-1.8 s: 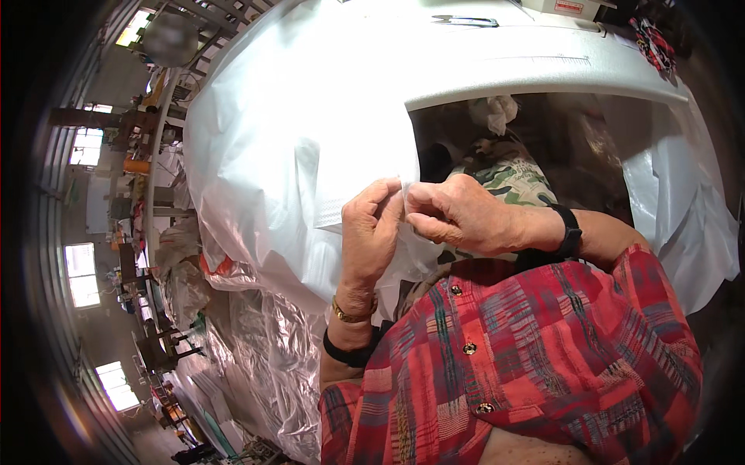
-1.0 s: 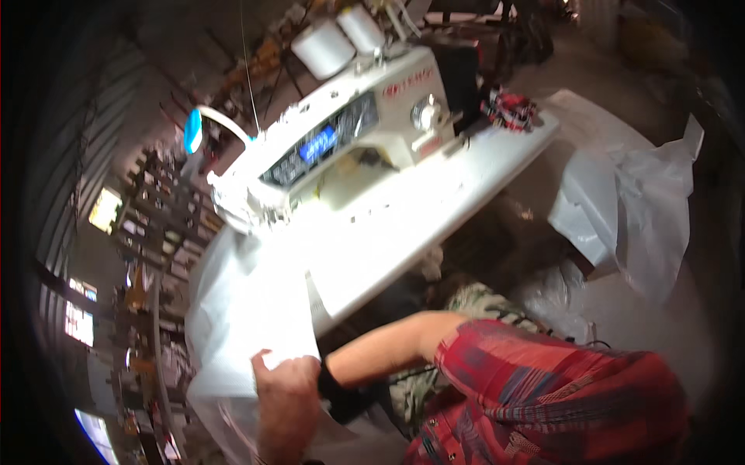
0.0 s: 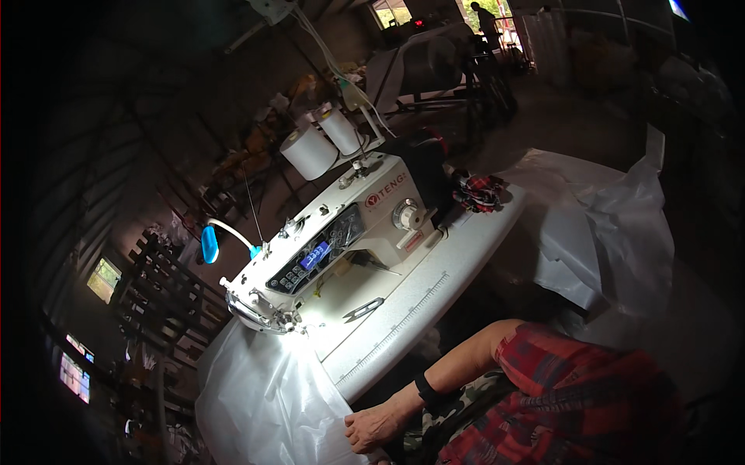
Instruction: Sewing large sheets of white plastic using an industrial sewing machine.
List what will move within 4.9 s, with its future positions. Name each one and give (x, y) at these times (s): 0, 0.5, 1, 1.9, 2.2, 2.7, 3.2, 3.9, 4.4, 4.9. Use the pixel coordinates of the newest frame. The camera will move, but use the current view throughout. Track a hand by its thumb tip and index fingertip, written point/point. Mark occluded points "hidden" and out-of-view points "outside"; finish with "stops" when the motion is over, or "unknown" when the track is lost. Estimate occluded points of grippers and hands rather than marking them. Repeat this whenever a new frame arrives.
large white plastic sheet: (270, 395) (276, 409) (289, 438) (285, 451) (288, 441) (287, 423) (277, 418) (284, 418) (273, 409) (277, 415)
left hand: (382, 460)/(386, 459) (385, 461)/(389, 458) (391, 463)/(359, 452) (373, 458)/(365, 448) (387, 450)/(383, 444) (381, 429)/(379, 435) (338, 388)/(336, 395) (331, 380)/(323, 375) (316, 361)/(308, 354) (309, 352)/(301, 347)
right hand: (371, 454)/(371, 447) (392, 454)/(386, 449) (393, 449)/(386, 448) (349, 404)/(340, 383) (331, 381)/(322, 361) (325, 368)/(326, 352) (328, 370)/(316, 351) (328, 352)/(327, 353) (330, 356)/(331, 355) (324, 354)/(324, 351)

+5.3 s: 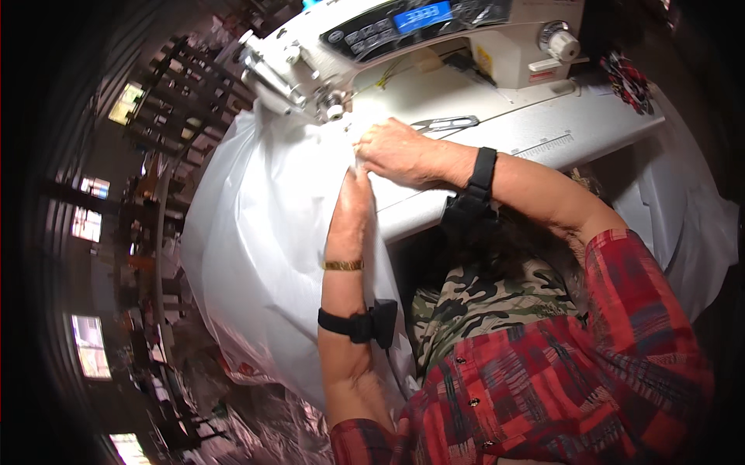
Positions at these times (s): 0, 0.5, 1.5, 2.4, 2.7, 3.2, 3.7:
large white plastic sheet: (277, 250) (305, 255) (296, 285) (298, 300) (311, 309) (326, 299) (322, 288)
left hand: (360, 165)/(347, 160) (232, 217)/(216, 215) (329, 313)/(329, 297) (397, 342)/(390, 339) (316, 416)/(319, 410) (373, 323)/(372, 315) (343, 321)/(333, 312)
right hand: (367, 164)/(367, 155) (380, 162)/(374, 148) (406, 276)/(425, 270) (401, 322)/(413, 325) (438, 338)/(433, 339) (495, 307)/(483, 309) (426, 316)/(417, 302)

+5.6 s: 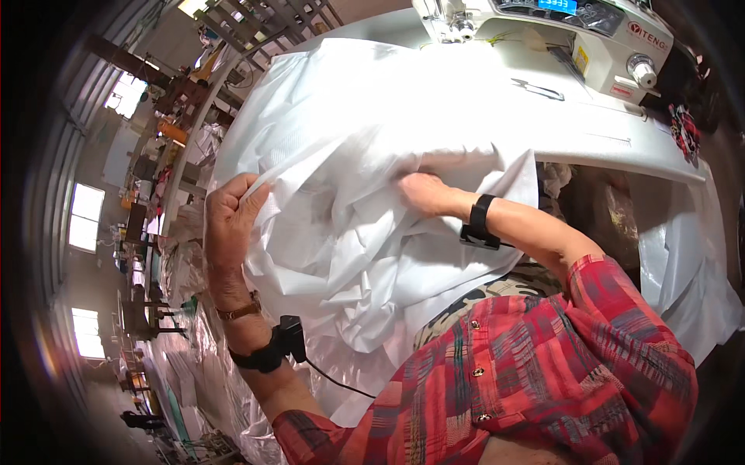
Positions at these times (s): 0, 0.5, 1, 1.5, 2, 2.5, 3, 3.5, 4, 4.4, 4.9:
large white plastic sheet: (361, 192) (371, 193) (349, 193) (310, 256) (360, 206) (381, 188) (378, 183) (389, 168) (381, 180) (376, 185) (383, 179)
left hand: (263, 184)/(270, 192) (254, 166)/(245, 166) (311, 326)/(280, 279) (160, 383)/(144, 372) (359, 389)/(348, 377) (417, 195)/(412, 159) (427, 199)/(421, 161) (412, 188)/(415, 204) (439, 216)/(436, 207) (422, 215)/(421, 212) (403, 213)/(406, 206)
right hand: (406, 199)/(406, 195) (321, 373)/(284, 350) (249, 293)/(246, 320) (287, 94)/(242, 168) (473, 295)/(473, 296) (463, 222)/(453, 222) (460, 196)/(460, 180) (473, 249)/(478, 243) (454, 217)/(462, 220) (434, 220)/(424, 226) (456, 193)/(456, 185)

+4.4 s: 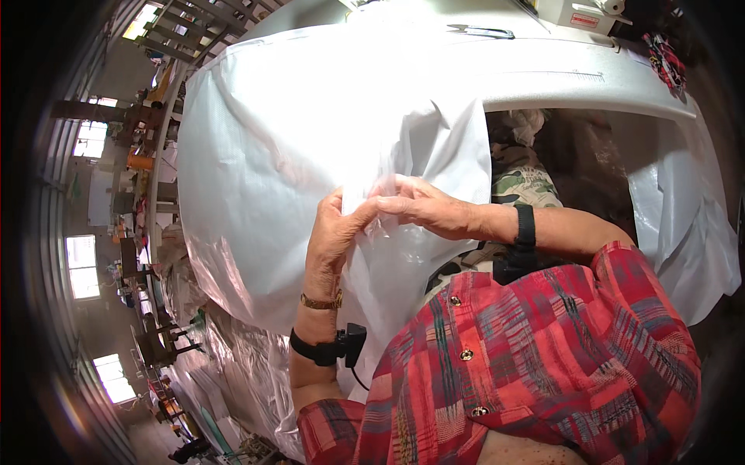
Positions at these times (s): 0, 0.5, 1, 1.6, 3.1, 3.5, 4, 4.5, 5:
large white plastic sheet: (314, 174) (321, 166) (323, 168) (319, 173) (299, 209) (300, 188) (312, 185) (308, 185) (315, 177)
left hand: (371, 194)/(371, 191) (349, 197)/(354, 187) (329, 191)/(336, 179) (354, 197)/(356, 188) (383, 196)/(376, 199) (369, 194)/(356, 212) (385, 202)/(393, 210) (387, 197)/(391, 200) (361, 201)/(364, 200)
right hand: (380, 200)/(373, 207) (406, 163)/(408, 152) (416, 180)/(416, 189) (398, 195)/(394, 196) (411, 201)/(410, 206) (401, 227)/(416, 229) (399, 246)/(405, 236) (400, 252)/(401, 244) (378, 189)/(384, 208)

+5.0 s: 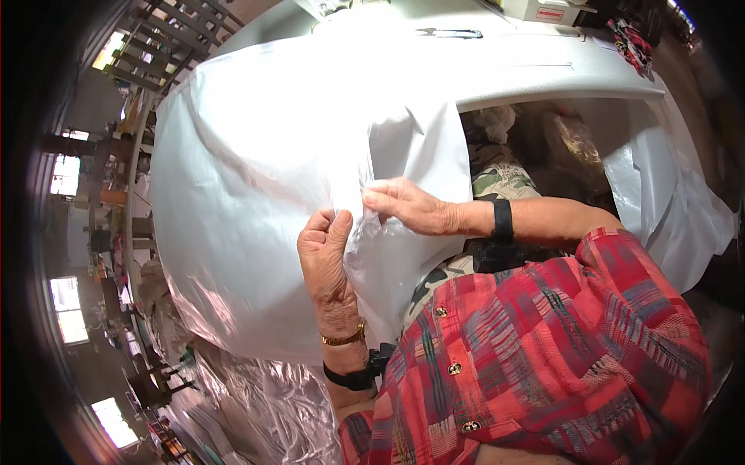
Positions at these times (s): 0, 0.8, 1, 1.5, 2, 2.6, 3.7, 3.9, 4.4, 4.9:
large white plastic sheet: (297, 192) (290, 183) (285, 193) (272, 193) (271, 189) (249, 171) (257, 193) stops
left hand: (347, 212)/(349, 211) (368, 196)/(375, 205) (370, 185)/(378, 188) (381, 198)/(382, 198) (360, 214)/(359, 221) (336, 231)/(333, 237) (372, 239)/(367, 236) (371, 237)/(368, 229) (360, 247)/(352, 210) (362, 242)/(348, 209)
right hand: (363, 199)/(370, 218) (446, 159)/(471, 154) (451, 155)/(466, 161) (399, 223)/(411, 222) (393, 266)/(392, 253) (313, 282)/(314, 275) (365, 68)/(362, 64) (363, 68)/(361, 64) (358, 71)/(355, 69) (349, 70)/(349, 62)

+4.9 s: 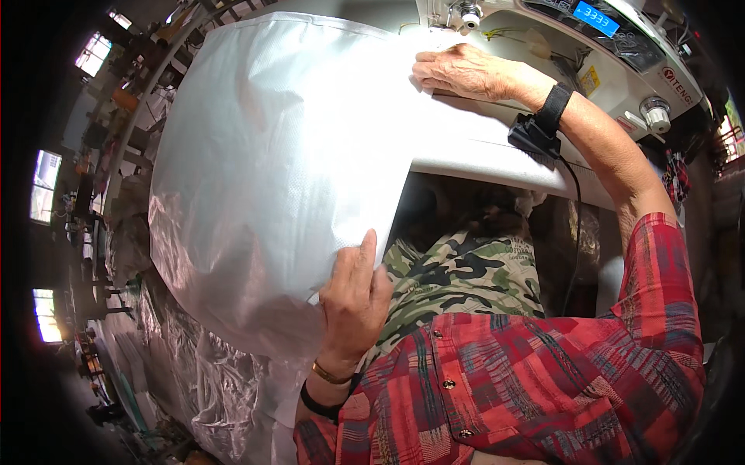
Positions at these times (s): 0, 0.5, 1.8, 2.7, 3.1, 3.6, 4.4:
large white plastic sheet: (279, 174) (278, 177) (312, 168) (309, 168) (307, 166) (310, 157) (298, 154)
left hand: (375, 267)/(377, 231) (398, 247)/(394, 239) (450, 258)/(458, 234) (431, 238)/(438, 219) (426, 217)/(430, 197) (436, 204)/(438, 187) (421, 189)/(423, 173)
right hand: (427, 85)/(430, 77) (437, 86)/(438, 80) (444, 82)/(451, 67) (439, 87)/(445, 81) (434, 80)/(440, 76) (437, 77)/(439, 75) (399, 243)/(395, 240)

